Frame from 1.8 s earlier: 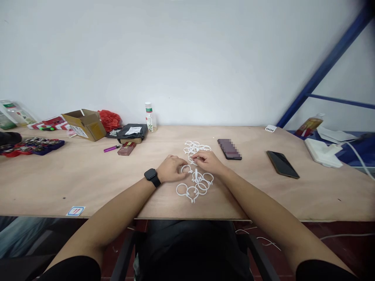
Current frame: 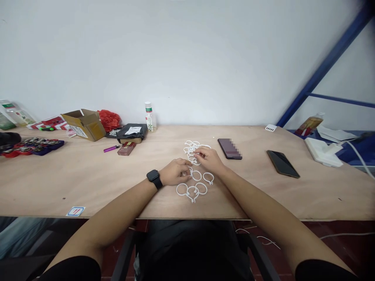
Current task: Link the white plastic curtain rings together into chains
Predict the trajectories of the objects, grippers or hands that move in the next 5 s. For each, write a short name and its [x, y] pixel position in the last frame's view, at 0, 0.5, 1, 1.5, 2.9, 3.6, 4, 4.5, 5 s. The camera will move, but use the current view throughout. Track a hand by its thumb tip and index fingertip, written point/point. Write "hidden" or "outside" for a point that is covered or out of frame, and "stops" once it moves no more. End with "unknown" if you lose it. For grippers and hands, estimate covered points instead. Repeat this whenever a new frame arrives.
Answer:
white plastic curtain ring: [196, 176] [188, 162] [188, 160] [190, 155] [188, 159] [198, 152] hidden hidden hidden
white plastic curtain ring: [184, 173] [184, 173] [184, 173] [184, 173] [184, 173] [185, 171] [186, 156] [188, 160] [192, 157]
left hand: [191, 177]/[190, 176] [187, 162]/[187, 163] [188, 161]/[188, 160] [186, 159]/[188, 155] [189, 166]/[189, 162] [184, 176]/[185, 174] [185, 162]/[185, 162] [187, 164]/[187, 165] [187, 164]/[188, 159]
right hand: [195, 154]/[192, 154] [189, 162]/[187, 161] [189, 161]/[186, 162] [194, 156]/[190, 156] [189, 161]/[186, 162] [201, 151]/[198, 150] [189, 161]/[187, 158] [189, 163]/[185, 165] [198, 154]/[193, 152]

